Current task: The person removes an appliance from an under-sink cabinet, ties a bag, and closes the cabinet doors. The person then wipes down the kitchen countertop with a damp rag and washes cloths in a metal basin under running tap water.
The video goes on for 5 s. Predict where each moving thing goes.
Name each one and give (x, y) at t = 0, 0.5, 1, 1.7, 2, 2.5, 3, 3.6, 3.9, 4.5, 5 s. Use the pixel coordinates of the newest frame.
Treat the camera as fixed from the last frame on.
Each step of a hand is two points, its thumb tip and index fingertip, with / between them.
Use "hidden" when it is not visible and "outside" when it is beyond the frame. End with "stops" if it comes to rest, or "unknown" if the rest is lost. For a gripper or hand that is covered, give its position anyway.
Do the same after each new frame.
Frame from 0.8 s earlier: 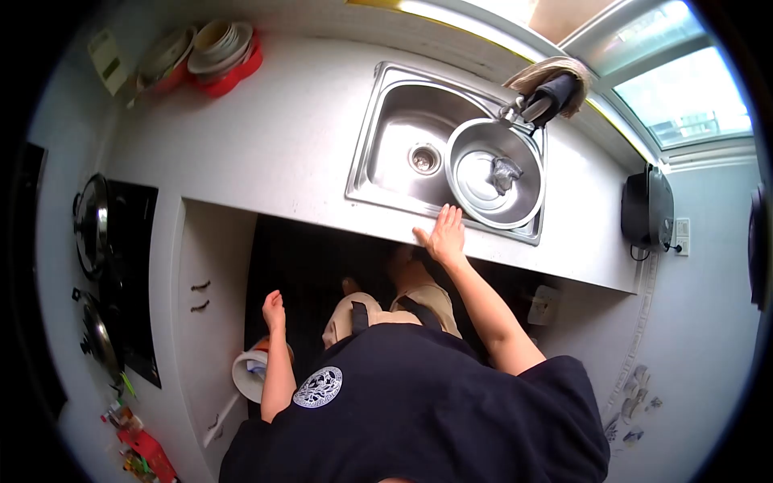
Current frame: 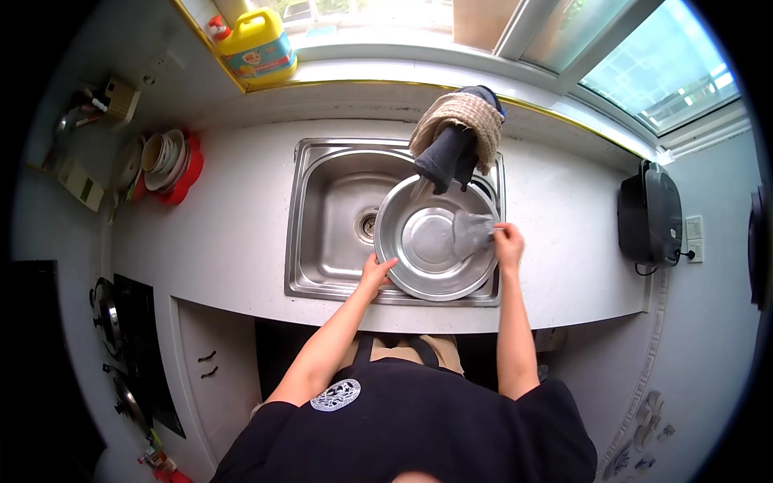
round metal basin: (435, 238) (385, 232) (375, 227) stops
silver-grey scouring cloth: (472, 233) (527, 202) stops
dark red rag: hidden outside outside outside outside hidden (250, 95) (377, 232) stops
sliding window sash: (380, 17) (380, 17) (380, 17) outside hidden hidden hidden hidden hidden hidden hidden
left hand: (393, 261)/(386, 256) (339, 258)/(338, 252) (339, 244)/(333, 241) outside outside unknown
right hand: (497, 232)/(495, 227) (464, 192)/(466, 184) (408, 223)/(402, 224) (397, 237)/(385, 239) (394, 226)/(388, 228) (405, 254)/(399, 255) (396, 235)/(390, 236) (420, 232)/(414, 229) (452, 203)/(449, 203) (399, 215)/(400, 222) (392, 245)/(398, 245)

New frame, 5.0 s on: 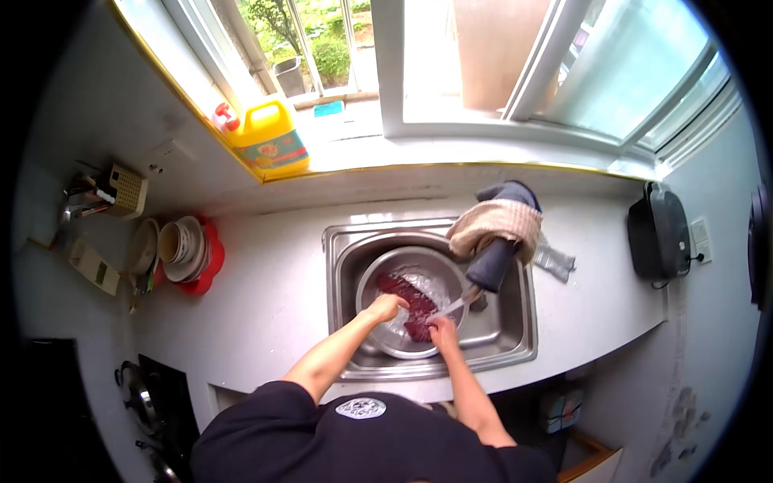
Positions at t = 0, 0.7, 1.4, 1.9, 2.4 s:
sliding window sash: (513, 66) (493, 55) (391, 42) stops
left hand: (394, 301)/(399, 297) (357, 80)/(381, 67) (215, 106)/(233, 114) (225, 104)/(231, 112) (407, 277)/(419, 294)
right hand: (430, 320)/(435, 318) (487, 283)/(488, 280) (472, 297)/(472, 296) (470, 305)/(469, 305) (458, 317)/(458, 315)

